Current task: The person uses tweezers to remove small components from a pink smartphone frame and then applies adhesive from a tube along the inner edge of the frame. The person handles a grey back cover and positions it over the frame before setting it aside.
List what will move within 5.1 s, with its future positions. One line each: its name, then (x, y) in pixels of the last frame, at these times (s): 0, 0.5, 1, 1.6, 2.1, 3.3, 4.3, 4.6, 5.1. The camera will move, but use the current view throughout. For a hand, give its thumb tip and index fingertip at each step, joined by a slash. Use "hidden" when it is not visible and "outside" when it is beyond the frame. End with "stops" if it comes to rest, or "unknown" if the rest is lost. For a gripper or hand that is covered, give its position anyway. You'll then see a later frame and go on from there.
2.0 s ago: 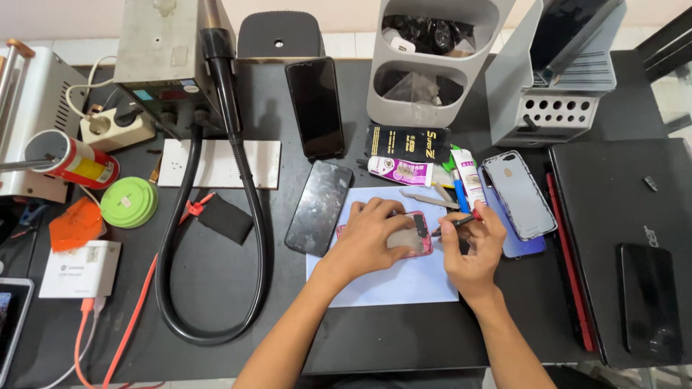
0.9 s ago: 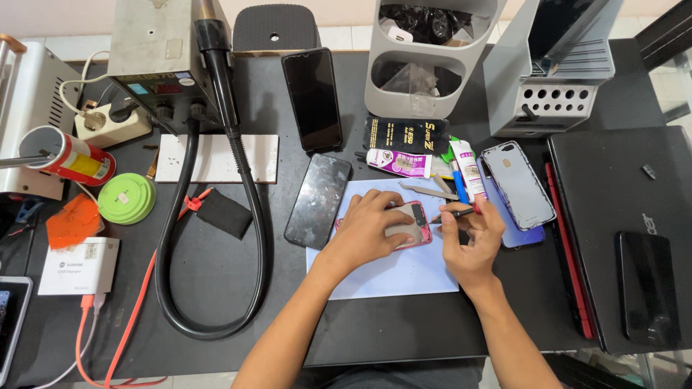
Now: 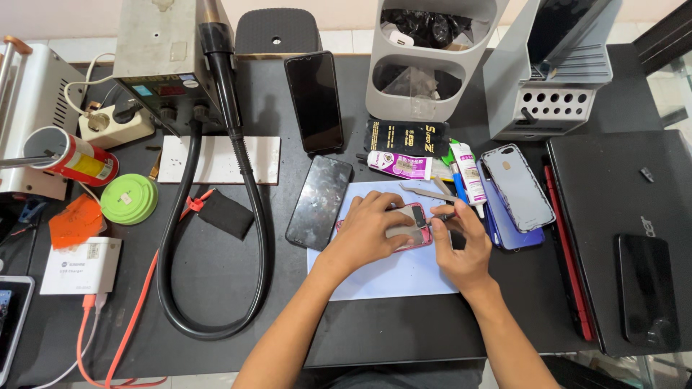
pink smartphone frame: (391, 228) (378, 223) (395, 152) (427, 99) (436, 86) (447, 68) (472, 59) (474, 56) (475, 52)
red-capped precision screwdriver: (444, 217) (428, 209) (446, 122) (481, 62) (490, 46) (503, 24) (534, 17) (537, 8) (540, 3)
left hand: (407, 253)/(407, 236) (393, 239)/(395, 221) (412, 156)/(413, 140) (449, 94)/(449, 80) (460, 79)/(460, 65) (473, 59)/(472, 45) (499, 48)/(499, 34) (502, 46)/(501, 32) (504, 40)/(503, 25)
right hand: (434, 230)/(458, 211) (420, 215)/(444, 190) (436, 132)/(462, 100) (467, 78)/(499, 35) (483, 62)/(511, 17) (491, 41)/outside (528, 26)/outside (525, 24)/outside (525, 21)/outside

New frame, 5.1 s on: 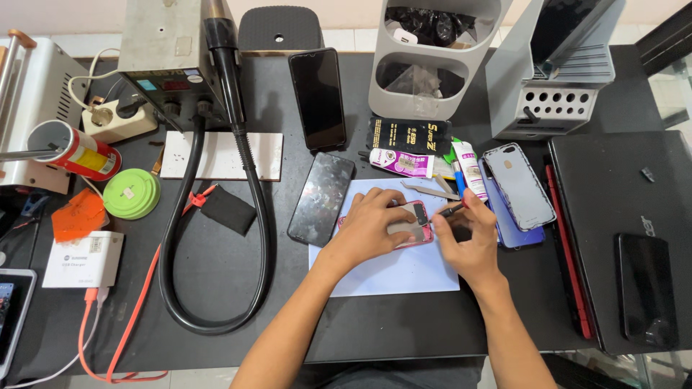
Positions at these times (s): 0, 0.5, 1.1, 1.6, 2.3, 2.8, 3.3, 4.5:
red-capped precision screwdriver: (448, 211) (450, 213) (452, 212) (448, 212) (449, 205) (450, 163) (433, 167) (454, 160)
left hand: (410, 242)/(411, 224) (416, 243)/(417, 224) (417, 243)/(418, 223) (418, 240)/(419, 222) (391, 205)/(393, 198) (384, 188)/(387, 182) (375, 191)/(384, 184) (399, 175)/(404, 178)
right hand: (436, 219)/(466, 195) (437, 220)/(470, 197) (435, 218)/(469, 196) (435, 220)/(459, 197) (439, 216)/(466, 177) (434, 167)/(471, 138) (419, 174)/(454, 143) (438, 165)/(483, 138)

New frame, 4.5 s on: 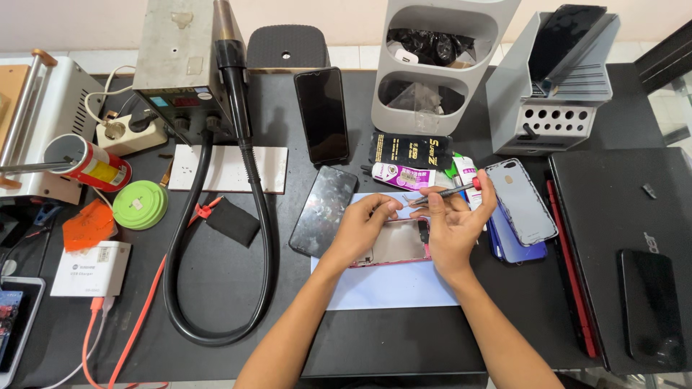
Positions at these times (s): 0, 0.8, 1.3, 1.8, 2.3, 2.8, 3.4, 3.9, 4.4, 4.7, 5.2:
pink smartphone frame: (391, 242) (391, 242) (391, 242) (391, 242) (391, 242) (391, 242) (373, 259) (340, 263) stops
red-capped precision screwdriver: (448, 192) (428, 208) (420, 216) (421, 207) (434, 196) (417, 204) (430, 208) (365, 243) (352, 251) (352, 253) (354, 243)
left hand: (393, 204)/(399, 207) (383, 207)/(386, 216) (378, 211)/(381, 218) (371, 204)/(383, 207) (374, 216)/(375, 204) (370, 227)/(373, 215) (372, 250)/(376, 236) (314, 196)/(314, 190) stops
right hand: (431, 197)/(477, 171) (413, 213)/(454, 195) (403, 219)/(436, 209) (405, 209)/(444, 193) (418, 195)/(458, 175) (403, 207)/(444, 183) (420, 210)/(454, 186) (354, 252)/(378, 227) (346, 260)/(364, 236) (345, 261)/(363, 234) (349, 250)/(369, 226)

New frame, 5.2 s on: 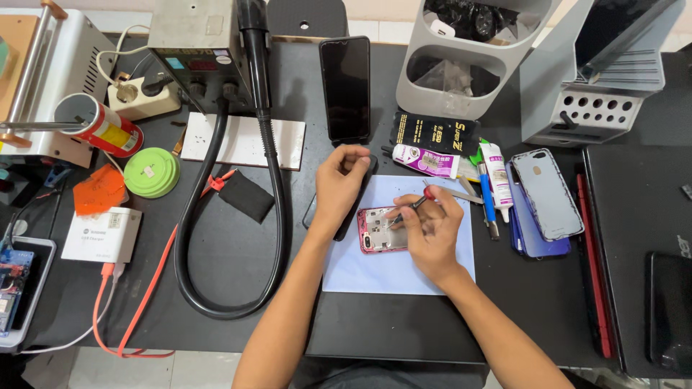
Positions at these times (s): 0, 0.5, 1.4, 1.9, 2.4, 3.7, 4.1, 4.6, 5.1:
red-capped precision screwdriver: (412, 207) (411, 203) (395, 212) (389, 216) (381, 222) (378, 215) (379, 218) (371, 223) (452, 173)
left hand: (366, 158)/(366, 153) (367, 158)/(367, 153) (367, 157)/(367, 152) (366, 157)/(366, 153) (364, 155)/(364, 150) (368, 159)/(371, 149) (372, 164)/(377, 155) (389, 182)/(389, 174) (382, 188)/(395, 185)
right hand: (405, 214)/(430, 190) (400, 211)/(429, 182) (384, 221)/(409, 195) (380, 224)/(401, 199) (369, 224)/(383, 204) (366, 228)/(381, 202) (374, 223)/(383, 202) (361, 231)/(374, 215) (441, 177)/(482, 155)

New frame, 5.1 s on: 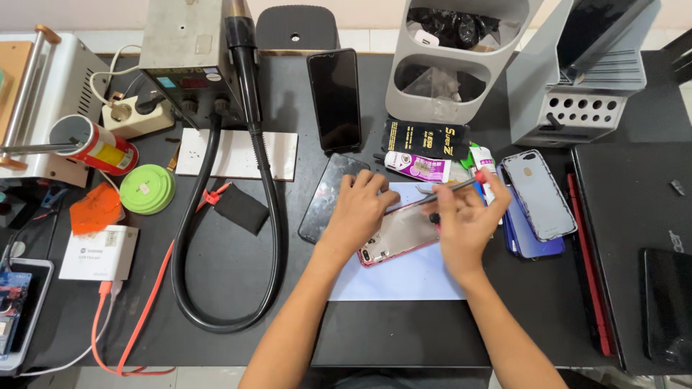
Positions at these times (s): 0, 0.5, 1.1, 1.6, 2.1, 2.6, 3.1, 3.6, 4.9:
red-capped precision screwdriver: (451, 188) (436, 183) (440, 183) (430, 188) (433, 185) (437, 185) (439, 187) (444, 188) (504, 173)
left hand: (382, 203)/(395, 201) (381, 200)/(390, 195) (383, 207)/(390, 203) (387, 204)/(390, 204) (392, 208)/(392, 201) (392, 205)/(392, 204) (396, 206)/(394, 204) (399, 204)/(397, 202) (422, 242)/(420, 201)
right hand: (440, 192)/(480, 169) (431, 184)/(464, 161) (434, 185)/(468, 163) (422, 191)/(454, 168) (425, 189)/(457, 166) (430, 187)/(463, 166) (434, 191)/(468, 168) (441, 192)/(478, 171) (496, 172)/(540, 158)

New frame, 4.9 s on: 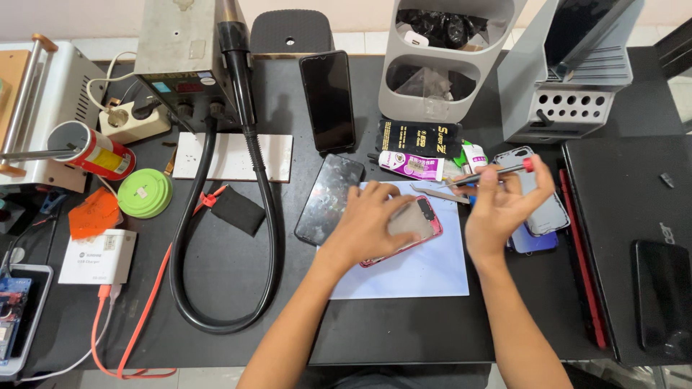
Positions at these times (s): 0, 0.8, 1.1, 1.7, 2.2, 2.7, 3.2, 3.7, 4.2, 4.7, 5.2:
pink smartphone frame: (398, 231) (397, 219) (397, 220) (402, 217) (405, 216) (405, 216) (405, 217) (402, 217) stops
red-capped precision screwdriver: (495, 173) (459, 178) (454, 182) (458, 179) (458, 178) (456, 181) (457, 180) (452, 181) (444, 189) (444, 188) (450, 185)
left hand: (415, 242)/(413, 202) (417, 235)/(416, 200) (417, 237)/(415, 201) (423, 234)/(420, 200) (426, 232)/(423, 198) (424, 233)/(423, 199) (425, 232)/(423, 198) (422, 233)/(421, 199) stops
right hand: (487, 172)/(530, 157) (452, 181)/(477, 158) (448, 182)/(473, 159) (443, 181)/(473, 158) (450, 185)/(471, 159) (454, 186)/(471, 160) (446, 187)/(468, 163) (445, 188)/(462, 163) (433, 196)/(446, 171) (439, 193)/(457, 167) (439, 192)/(462, 169)

